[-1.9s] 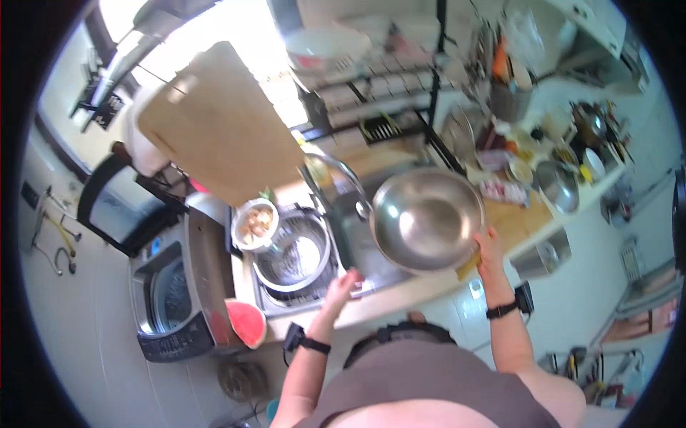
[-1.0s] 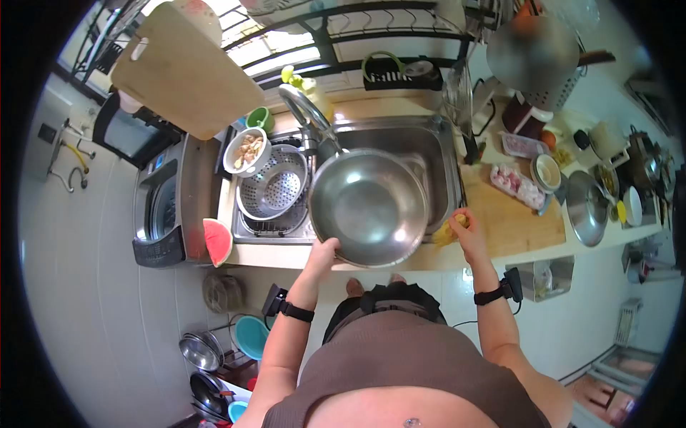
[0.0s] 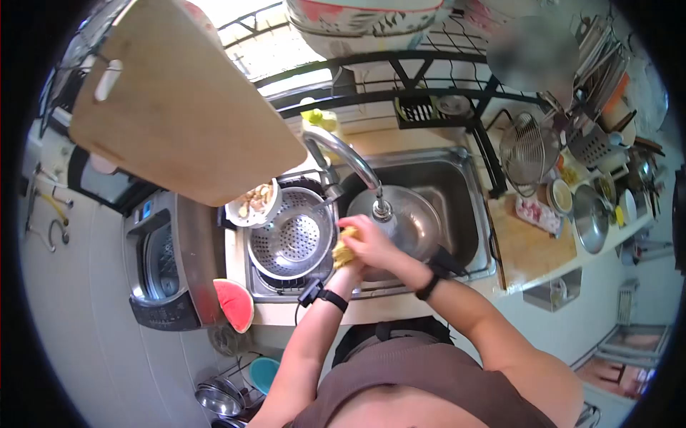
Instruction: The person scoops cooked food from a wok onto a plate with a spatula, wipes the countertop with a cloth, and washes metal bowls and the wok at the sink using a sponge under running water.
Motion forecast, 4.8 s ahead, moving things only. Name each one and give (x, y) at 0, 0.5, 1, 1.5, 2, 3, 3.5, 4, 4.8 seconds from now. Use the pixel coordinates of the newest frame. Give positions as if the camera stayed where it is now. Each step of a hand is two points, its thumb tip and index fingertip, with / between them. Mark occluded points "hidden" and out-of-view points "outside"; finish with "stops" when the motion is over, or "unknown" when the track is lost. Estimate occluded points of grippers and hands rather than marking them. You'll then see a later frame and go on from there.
large stainless steel bowl: (397, 230) (418, 213) (409, 212) (407, 210) (410, 223) (391, 217) (401, 222) (402, 210) (414, 223)
yellow dishcloth: (344, 247) (405, 240) (428, 190) (394, 242) (450, 206) (412, 193) (382, 189) (426, 216) (422, 244)
left hand: (367, 242)/(373, 236) (387, 216)/(387, 215) (386, 219)/(381, 215) (376, 219)/(376, 214) (374, 212)/(373, 214) (357, 203)/(367, 210) (378, 201)/(381, 201) (366, 198)/(377, 208) (381, 203)/(393, 213)
right hand: (345, 240)/(342, 225) (403, 248)/(404, 233) (428, 199)/(425, 192) (397, 245)/(396, 239) (444, 204)/(448, 196) (411, 198)/(416, 190) (381, 188)/(381, 184) (421, 226)/(430, 211) (426, 248)/(424, 237)

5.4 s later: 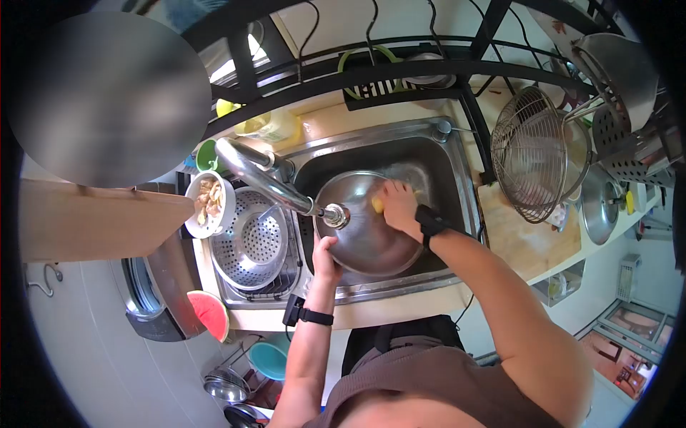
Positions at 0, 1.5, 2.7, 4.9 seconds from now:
large stainless steel bowl: (367, 223) (223, 321) (215, 358) hidden
yellow dishcloth: (378, 202) (340, 244) (407, 269) hidden
perforated steel colander: (249, 240) (249, 240) (334, 256) hidden
left hand: (332, 237)/(332, 224) (235, 370)/(191, 351) (223, 394)/(207, 382) unknown
right hand: (385, 207)/(379, 196) (325, 233)/(332, 238) (394, 245)/(396, 253) unknown

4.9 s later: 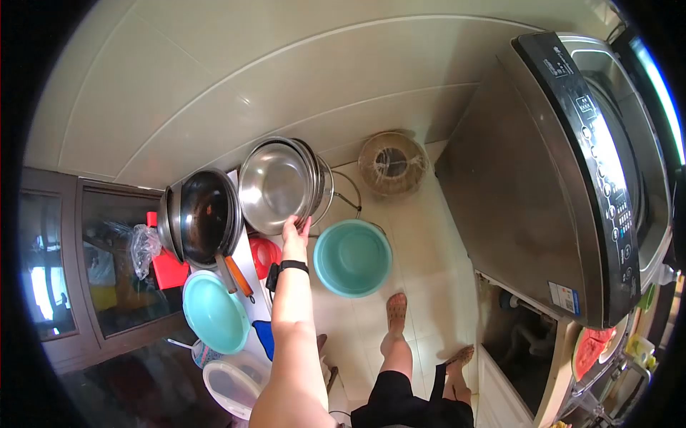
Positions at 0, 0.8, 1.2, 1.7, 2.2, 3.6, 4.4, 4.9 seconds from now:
yellow dishcloth: hidden outside (558, 405) (556, 411) (578, 402) outside (592, 416) (567, 416)
perforated steel colander: hidden (573, 396) (573, 396) (568, 402) (576, 407) (581, 410) (575, 414) (565, 427)

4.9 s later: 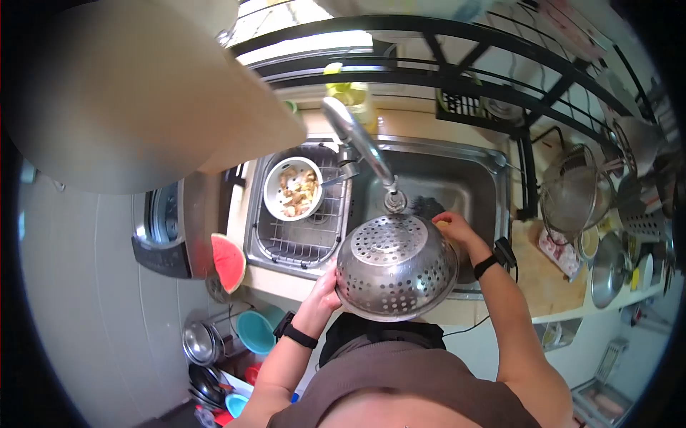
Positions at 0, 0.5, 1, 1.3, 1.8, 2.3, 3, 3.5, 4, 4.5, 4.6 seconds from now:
yellow dishcloth: (443, 228) (413, 226) (384, 224) (409, 227) (420, 260) (403, 255) (396, 230) (404, 208) (381, 230) (392, 224) (401, 212)
perforated steel colander: (397, 266) (372, 277) (211, 364) (190, 361) (191, 340) (198, 340) stops
dark mesh scouring cloth: (427, 207) (427, 207) (427, 207) (427, 207) (427, 207) (427, 207) (427, 207) (417, 217) (400, 216) (455, 204) (469, 202)
left hand: (337, 256)/(358, 256) (301, 275)/(318, 270) (188, 367)/(192, 360) (198, 363)/(195, 358) (205, 344)/(203, 342) (221, 332)/(220, 327) (394, 207)/(404, 214) (406, 196)/(406, 192) (381, 209)/(381, 207) (392, 201)/(393, 200) (397, 196)/(398, 196)
right hand: (433, 226)/(434, 220) (381, 202)/(375, 194) (392, 216)/(388, 208) (416, 229)/(415, 217) (417, 263)/(422, 251) (408, 254)/(419, 237) (410, 233)/(408, 219) (426, 223)/(427, 212) (397, 209)/(397, 202) (464, 216)/(464, 209) (472, 214)/(475, 208)

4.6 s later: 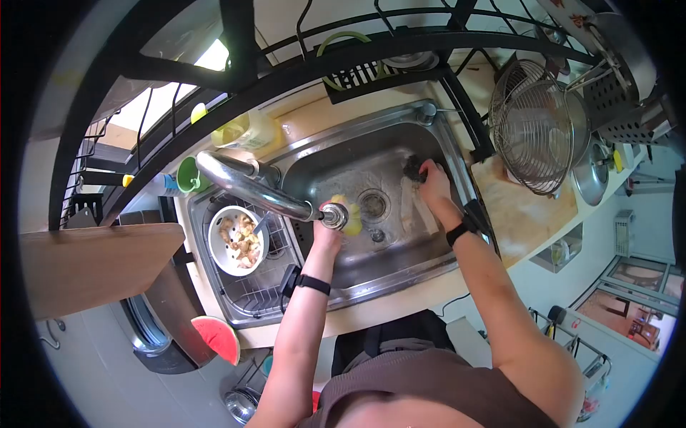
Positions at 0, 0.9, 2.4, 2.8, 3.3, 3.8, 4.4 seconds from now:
yellow dishcloth: (347, 215) (354, 212) (357, 216) (356, 237) (356, 261) (305, 289) (347, 198)
dark mesh scouring cloth: (415, 168) (369, 69) (382, 58) stops
small metal spoon: (378, 235) hidden hidden hidden hidden hidden (333, 190)
left hand: (335, 201)/(337, 199) (348, 197)/(342, 195) (359, 211)/(363, 204) (383, 236)/(381, 241) (361, 273)/(344, 262) (320, 298)/(305, 292) (356, 212)/(352, 211)
right hand: (424, 179)/(424, 171) (386, 93)/(382, 78) (355, 198)/(344, 199) (345, 232)/(338, 229) (354, 229)/(353, 229) (366, 224)/(367, 223) (356, 197)/(352, 205)

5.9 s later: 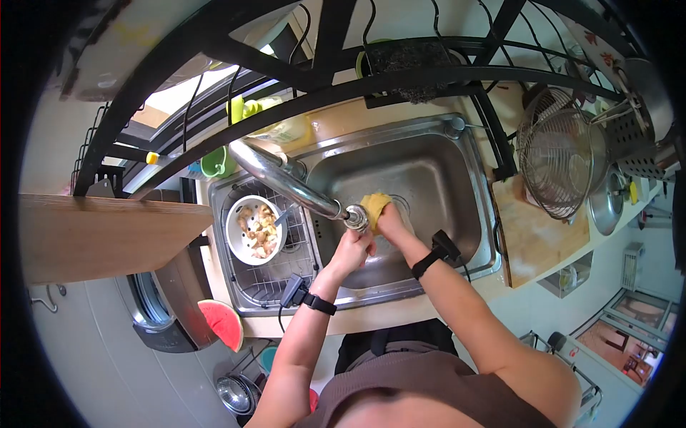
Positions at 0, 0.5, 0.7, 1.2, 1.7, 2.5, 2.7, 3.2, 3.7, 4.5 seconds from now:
yellow dishcloth: (374, 208) (369, 206) (369, 230) (370, 229) (382, 231) (400, 235) (384, 211) (377, 205) (381, 221) (364, 228)
faucet lever handle: (285, 215) (285, 215) (285, 215) (285, 215) (285, 215) (285, 215) (285, 215) (285, 215) (279, 228) (268, 251)
left hand: (369, 232)/(371, 231) (360, 235)/(359, 227) (336, 269)/(323, 248) (318, 289)/(316, 284) unknown
right hand: (365, 211)/(360, 202) (356, 214)/(356, 208) (357, 212)/(354, 210) (361, 220)/(360, 223) (387, 254)/(388, 250) (391, 247)/(392, 238) (377, 222)/(375, 218) (374, 220)/(373, 212) (380, 234)/(381, 226) (266, 278)/(266, 263)

